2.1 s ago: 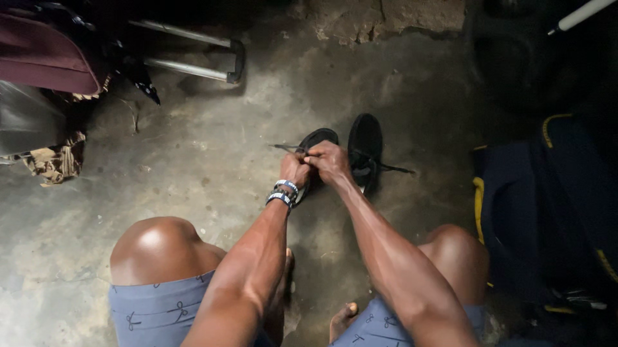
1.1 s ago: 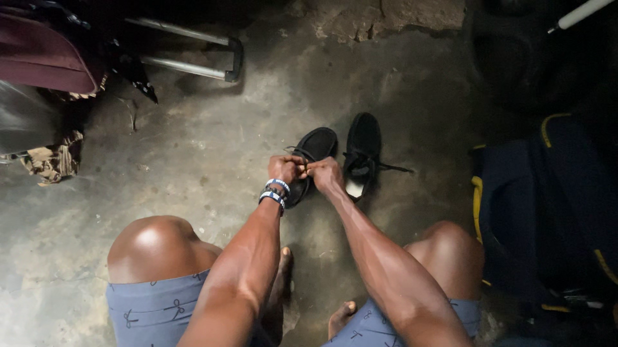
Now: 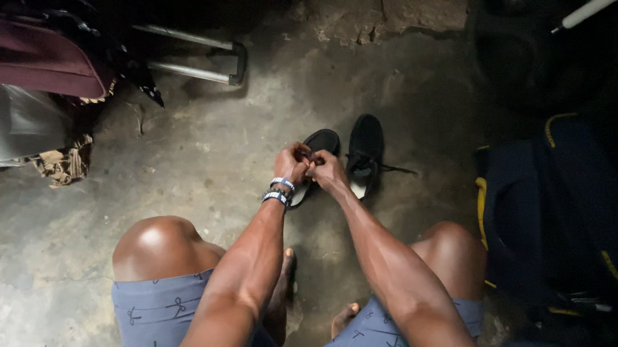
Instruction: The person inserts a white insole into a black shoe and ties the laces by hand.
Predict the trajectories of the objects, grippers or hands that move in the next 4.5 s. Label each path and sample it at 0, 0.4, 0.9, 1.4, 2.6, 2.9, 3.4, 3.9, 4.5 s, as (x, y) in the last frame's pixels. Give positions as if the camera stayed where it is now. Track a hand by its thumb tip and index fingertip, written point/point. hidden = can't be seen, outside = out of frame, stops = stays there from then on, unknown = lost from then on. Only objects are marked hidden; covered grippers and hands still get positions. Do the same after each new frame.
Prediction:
left hand: (304, 162)/(307, 152) (306, 171)/(306, 164) stops
right hand: (308, 166)/(310, 162) (310, 169)/(310, 165) (315, 169)/(311, 163) (321, 168)/(321, 171) (316, 162)/(316, 160) (322, 160)/(325, 167) (313, 173)/(313, 169) (313, 172)/(314, 171) (313, 168)/(313, 162)

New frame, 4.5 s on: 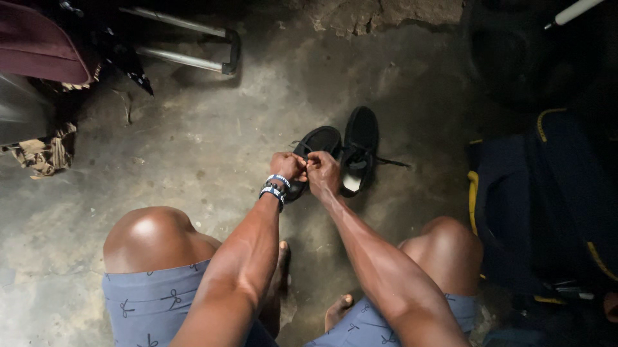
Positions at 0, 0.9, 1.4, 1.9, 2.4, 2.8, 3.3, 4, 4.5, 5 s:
black lace-up shoe: (311, 161) (311, 161) (311, 161) (311, 161) (310, 161) (306, 162) (307, 160) (289, 89) (288, 48) (281, 34)
black lace-up shoe: (359, 149) (359, 149) (359, 149) (359, 149) (359, 149) (359, 149) (359, 149) (362, 148) (362, 135) (355, 135)
left hand: (299, 161)/(303, 163) (302, 155)/(304, 163) (302, 158)/(303, 167) (300, 158)/(301, 166) (296, 154)/(299, 158) (278, 144)/(286, 145) (299, 182)/(294, 179) (295, 117)/(288, 95) (287, 85)/(280, 81) (306, 110)/(314, 108)
right hand: (310, 162)/(311, 156) (310, 168)/(310, 164) (308, 168)/(309, 165) (309, 169)/(308, 164) (309, 170)/(314, 171) (310, 185)/(312, 187) (368, 165)/(374, 163) (358, 186)/(367, 186) (361, 181)/(365, 187) (353, 179)/(356, 177)

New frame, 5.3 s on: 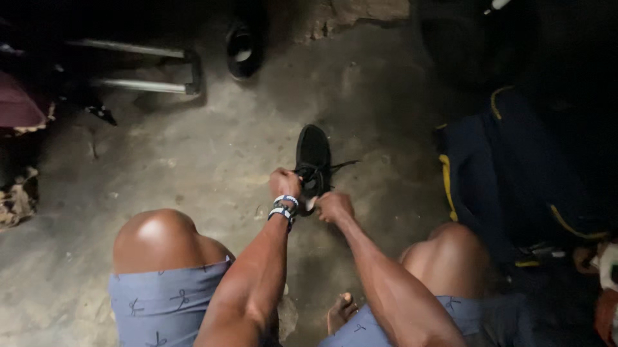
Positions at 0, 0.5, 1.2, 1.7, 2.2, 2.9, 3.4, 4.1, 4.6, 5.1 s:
black lace-up shoe: (313, 169) (307, 182) (297, 179) (296, 180) (295, 181) (292, 181) (295, 183) stops
left hand: (290, 173)/(291, 175) (296, 178)/(293, 181) (271, 166)/(273, 167) (261, 173)/(261, 174) (271, 174)/(271, 177) (264, 166)/(268, 171) (321, 205)/(321, 205) (299, 180)/(302, 184) (294, 182)/(298, 184) (301, 185)/(301, 189)
right hand: (318, 200)/(320, 206) (334, 187)/(334, 192) (315, 184)/(314, 171) (318, 182)/(326, 187) (310, 172)/(311, 168) (310, 172)/(312, 171) (310, 184)/(318, 190) (302, 214)/(301, 208) (314, 184)/(310, 179) (305, 173)/(305, 172)

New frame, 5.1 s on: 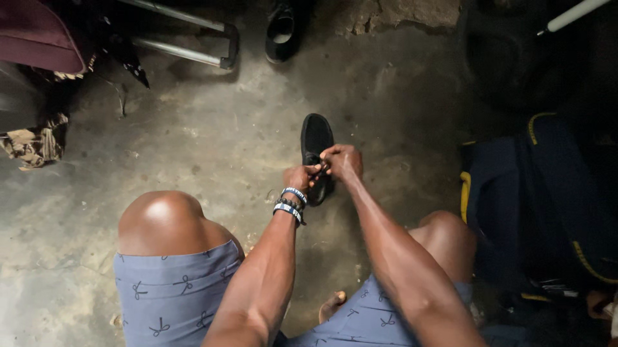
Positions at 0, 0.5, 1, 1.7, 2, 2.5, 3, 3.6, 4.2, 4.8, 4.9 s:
left hand: (317, 167)/(316, 170) (306, 168)/(311, 169) (306, 168)/(308, 168) (307, 161)/(308, 162) (310, 159)/(309, 162) (307, 165)/(311, 164) (303, 163)/(305, 160) (281, 141)/(283, 138) (309, 157)/(299, 165) (316, 158)/(317, 152) (316, 159)/(318, 153)
right hand: (323, 155)/(323, 154) (321, 170)/(315, 165) (317, 175)/(316, 167) (322, 160)/(324, 154) (317, 173)/(324, 169) (321, 177)/(322, 167) (332, 160)/(326, 161) (368, 150)/(372, 145) (326, 160)/(330, 163) (329, 148)/(328, 146) (321, 150)/(319, 145)

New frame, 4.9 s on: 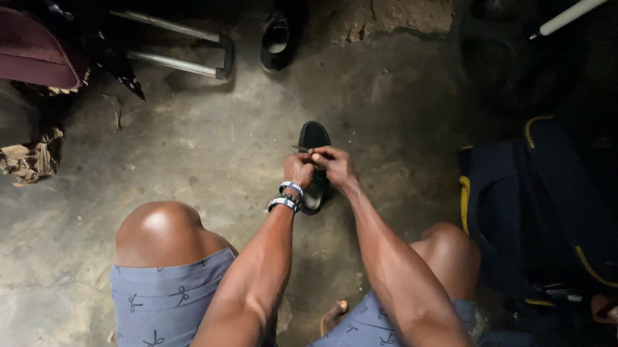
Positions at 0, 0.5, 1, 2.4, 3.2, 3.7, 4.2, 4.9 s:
right hand: (317, 155)/(315, 151) (320, 161)/(320, 158) (316, 163)/(320, 160) (316, 160)/(319, 155) (319, 165)/(321, 159) (325, 163)/(325, 158) stops

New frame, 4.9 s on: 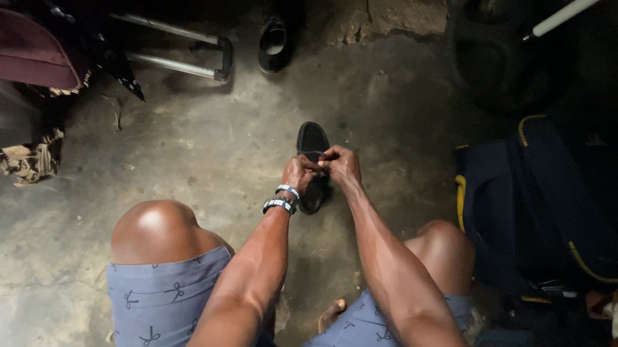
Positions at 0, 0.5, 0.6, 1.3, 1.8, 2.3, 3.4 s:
black lace-up shoe: (313, 167) (312, 168) (312, 167) (313, 167) (313, 168) (311, 168) (329, 121)
left hand: (313, 173)/(316, 167) (311, 168)/(313, 164) (308, 167)/(312, 163) (306, 164)/(309, 168) (308, 161)/(312, 167) (301, 156)/(304, 159) (316, 95)/(313, 89)
right hand: (320, 163)/(323, 157) (321, 165)/(326, 162) (325, 164)/(331, 160) (315, 171)/(315, 168) (319, 171)/(316, 167) (317, 171)/(322, 172) (318, 153)/(325, 156)

